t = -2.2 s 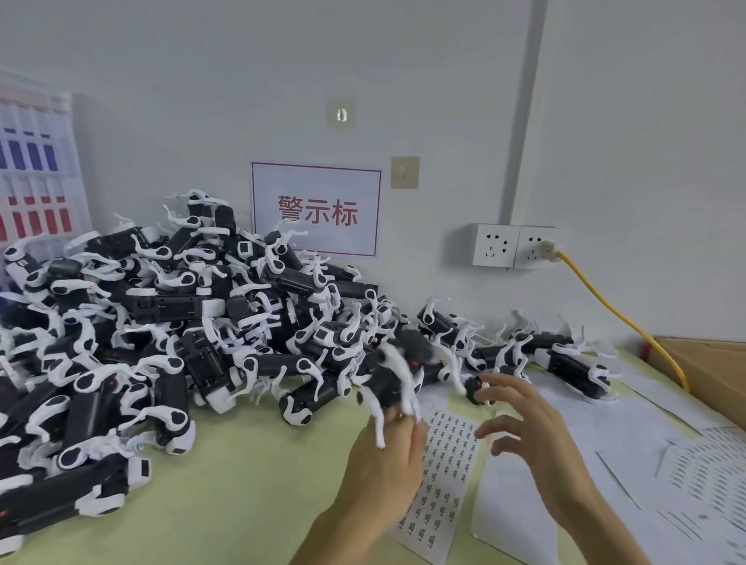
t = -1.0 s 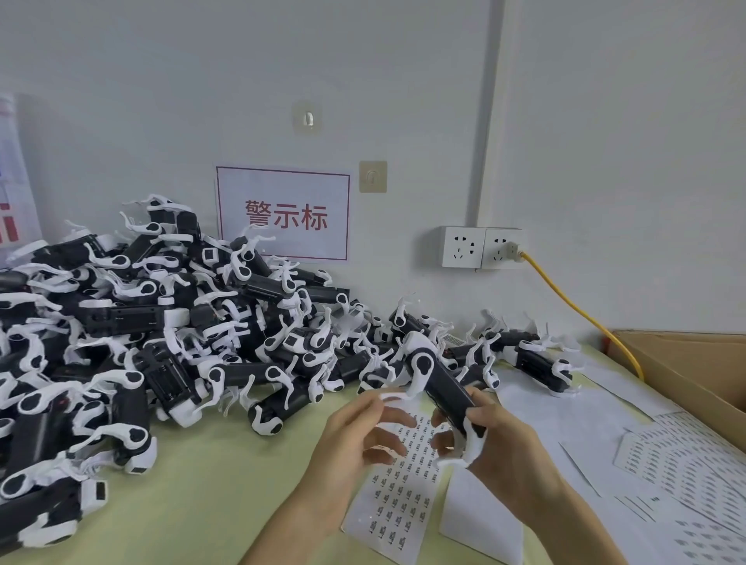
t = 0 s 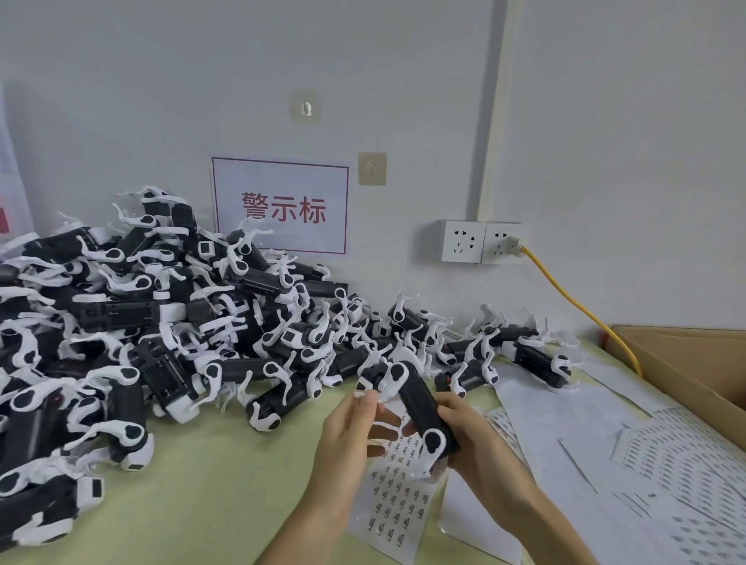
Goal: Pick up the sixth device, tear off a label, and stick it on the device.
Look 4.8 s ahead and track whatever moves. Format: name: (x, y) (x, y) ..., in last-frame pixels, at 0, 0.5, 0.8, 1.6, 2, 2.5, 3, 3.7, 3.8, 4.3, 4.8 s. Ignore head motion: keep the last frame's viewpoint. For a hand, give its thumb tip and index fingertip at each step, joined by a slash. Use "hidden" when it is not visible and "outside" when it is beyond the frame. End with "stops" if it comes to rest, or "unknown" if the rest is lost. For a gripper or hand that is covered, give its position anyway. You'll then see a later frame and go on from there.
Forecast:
black and white robot dog toy: (421, 408) (420, 412) (444, 428) (404, 418) (411, 419) (353, 413) (337, 410) (341, 405) (343, 405) (363, 412) (352, 407)
left hand: (373, 392)/(391, 416) (392, 398)/(404, 412) (419, 425)/(418, 429) (396, 391)/(411, 392) (410, 394)/(414, 397) (348, 380)/(374, 406) (329, 375)/(367, 423) (325, 376)/(375, 406) (328, 375)/(377, 402) (360, 381)/(385, 399) (342, 375)/(358, 381)
right hand: (436, 418)/(413, 408) (424, 409)/(404, 396) (440, 393)/(415, 423) (421, 432)/(398, 413) (414, 428)/(396, 405) (423, 420)/(418, 394) (375, 502)/(380, 428) (399, 441)/(396, 415) (398, 439)/(399, 427) (417, 455)/(410, 455) (401, 454)/(402, 458)

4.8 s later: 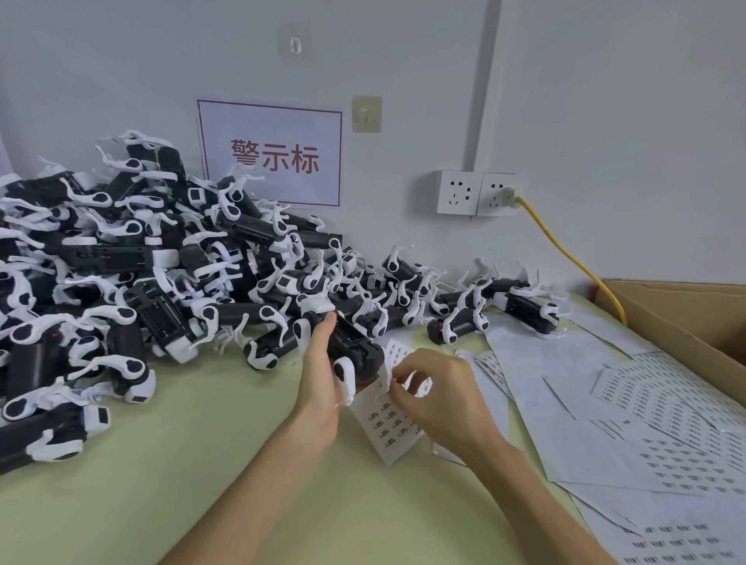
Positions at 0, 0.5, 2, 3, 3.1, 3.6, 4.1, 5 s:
black and white robot dog toy: (346, 343) (343, 344) (334, 337) (334, 334) (337, 334) (337, 337) (342, 337) (319, 325)
left hand: (336, 311)/(352, 321) (328, 315)/(363, 349) (320, 309)/(366, 334) (311, 307)/(372, 333) (311, 307)/(372, 332) (318, 306)/(369, 342) (328, 306)/(373, 343) (305, 291)/(346, 319)
right hand: (393, 385)/(394, 388) (393, 390)/(384, 401) (387, 382)/(385, 375) (387, 370)/(385, 365) (388, 368)/(391, 369) (385, 381)/(385, 388) (390, 381)/(392, 390) (397, 345)/(408, 368)

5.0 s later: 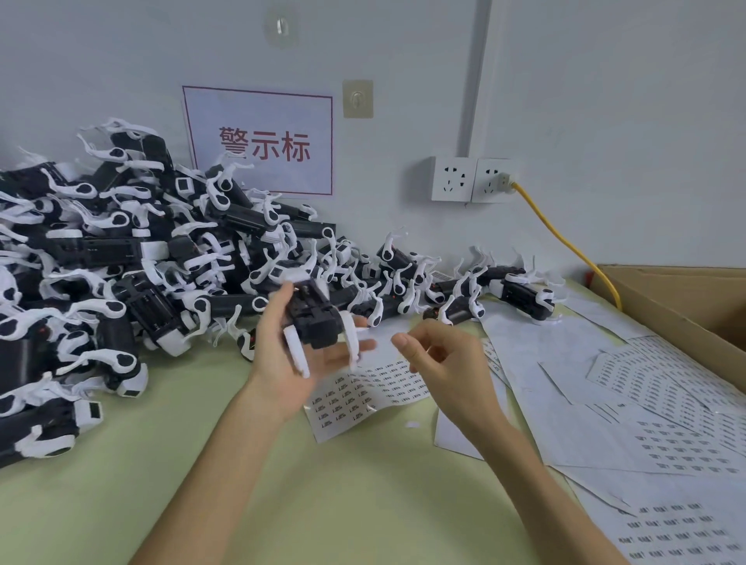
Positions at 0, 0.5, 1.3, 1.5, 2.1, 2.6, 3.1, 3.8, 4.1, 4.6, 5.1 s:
black and white robot dog toy: (312, 315) (324, 319) (341, 323) (351, 324) (362, 334) (363, 326) (378, 304) (410, 340) (390, 340) (382, 339) (389, 343)
left hand: (297, 280)/(340, 308) (312, 289)/(365, 320) (318, 291)/(372, 312) (339, 296)/(383, 316) (355, 310)/(386, 316) (369, 311)/(388, 319) (377, 298)/(402, 308) (385, 316)/(414, 348) (396, 340)/(406, 351) (390, 331)/(403, 320) (399, 342)/(403, 319)
right hand: (391, 334)/(403, 356) (388, 344)/(400, 364) (394, 343)/(396, 355) (396, 341)/(396, 354) (400, 346)/(393, 353) (421, 314)/(426, 306) (412, 328)/(444, 279) (442, 324)/(447, 285) (462, 307)/(462, 295) (406, 329)/(408, 343) (411, 323)/(408, 340)

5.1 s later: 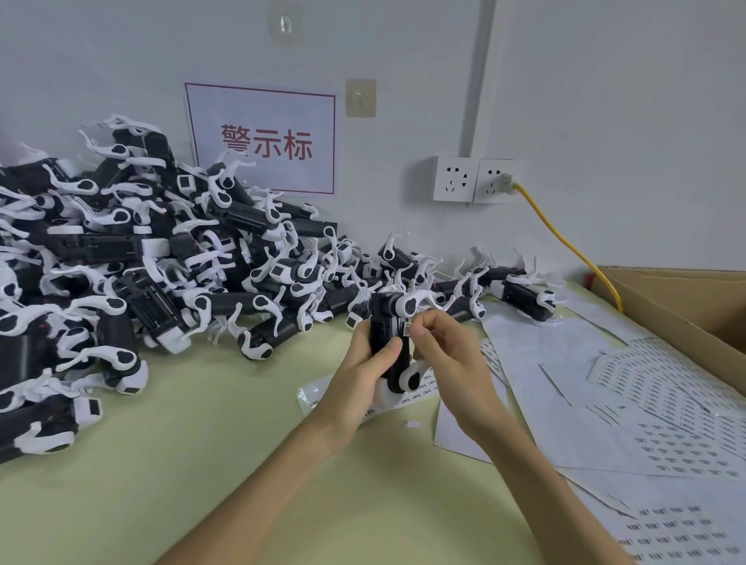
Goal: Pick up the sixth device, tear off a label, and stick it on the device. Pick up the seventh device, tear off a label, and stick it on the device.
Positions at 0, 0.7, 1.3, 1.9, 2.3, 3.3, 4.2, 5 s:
black and white robot dog toy: (389, 343) (392, 345) (390, 347) (382, 354) (375, 359) (391, 358) outside hidden
white sheet of printed labels: (380, 395) (380, 395) (380, 395) (380, 395) (380, 395) (380, 395) (395, 381) (363, 396)
left hand: (400, 341)/(404, 318) (399, 344)/(402, 320) (404, 345)/(403, 319) (397, 324)/(409, 343) (375, 320)/(413, 352) (392, 316)/(431, 342) (388, 386)/(365, 363) (261, 340)/(244, 317)
right hand: (412, 323)/(408, 340) (416, 321)/(414, 338) (409, 323)/(416, 338) (411, 331)/(401, 353) (405, 344)/(401, 361) (421, 322)/(408, 329) (622, 313)/(623, 303) (389, 391)/(390, 357)

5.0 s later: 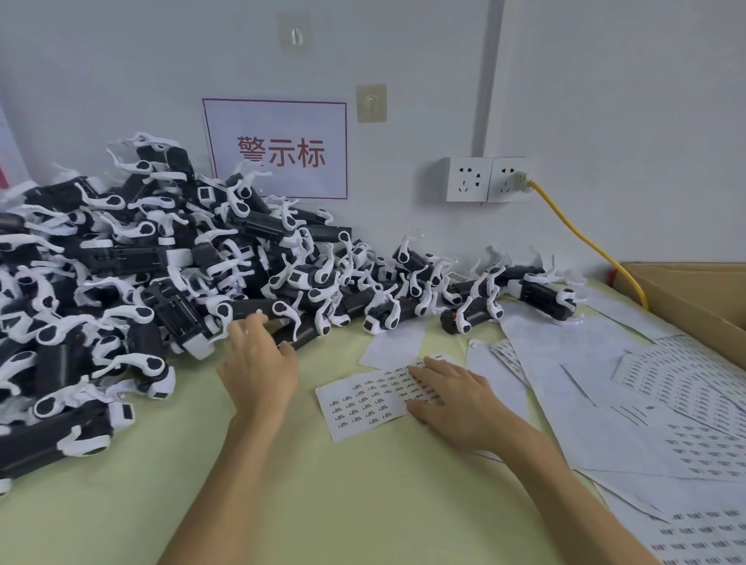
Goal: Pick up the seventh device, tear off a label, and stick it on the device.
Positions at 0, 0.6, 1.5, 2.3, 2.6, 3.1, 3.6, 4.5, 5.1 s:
black and white robot dog toy: (291, 333) (366, 351) (427, 369) (416, 371) (407, 363) (395, 348) (326, 325) (337, 349) (346, 343)
white sheet of printed labels: (382, 398) (380, 414) (384, 423) (384, 423) (384, 423) (384, 423) (386, 413) (400, 373) (404, 367)
left hand: (281, 345)/(264, 323) (315, 311)/(328, 304) (414, 350)/(426, 390) (384, 319)/(425, 348) (400, 327)/(428, 347) (386, 317)/(426, 349) (357, 316)/(369, 324) (371, 357)/(359, 362) (378, 361)/(371, 347)
right hand: (408, 394)/(408, 360) (404, 374)/(399, 361) (435, 320)/(441, 357) (419, 328)/(414, 332) (414, 346)/(406, 328) (404, 354)/(413, 301) (388, 416)/(394, 361) (402, 366)/(395, 352) (410, 358)/(412, 334)

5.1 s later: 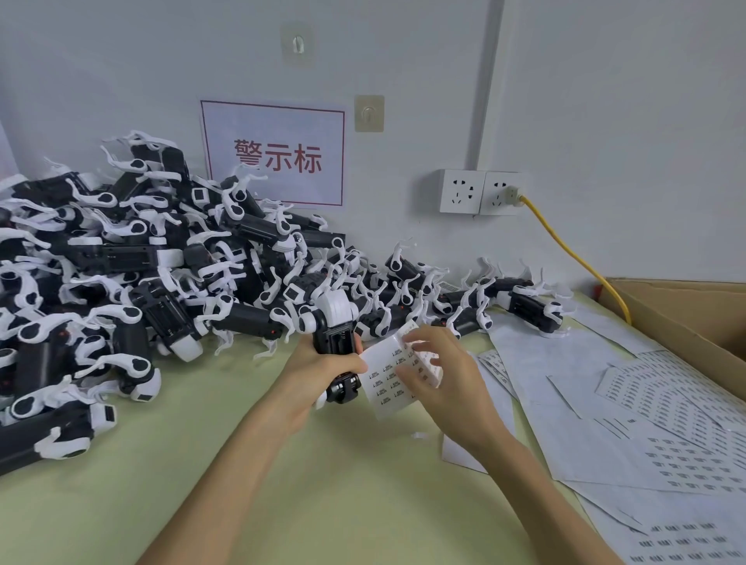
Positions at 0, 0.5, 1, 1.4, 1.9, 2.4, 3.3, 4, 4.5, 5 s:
black and white robot dog toy: (337, 350) (340, 353) (347, 357) (345, 357) (305, 333) (345, 356) (368, 361) (365, 353) (370, 328) (434, 314)
white sheet of printed labels: (394, 375) (394, 383) (398, 390) (400, 383) (393, 397) stops
left hand: (368, 368)/(361, 354) (372, 373)/(366, 357) (375, 381)/(369, 364) (372, 382)/(367, 367) (338, 336)/(333, 337) (380, 365)/(372, 356) (402, 380)/(389, 377) (402, 365)/(390, 361) (376, 322)/(408, 322) (388, 373)/(398, 353)
right hand: (400, 366)/(402, 342) (395, 369)/(392, 357) (408, 369)/(398, 368) (426, 356)/(415, 358) (409, 359)/(402, 361) (400, 362)/(390, 362) (415, 346)/(413, 355) (418, 344)/(426, 330) (379, 365)/(428, 300) (469, 314)/(466, 321)

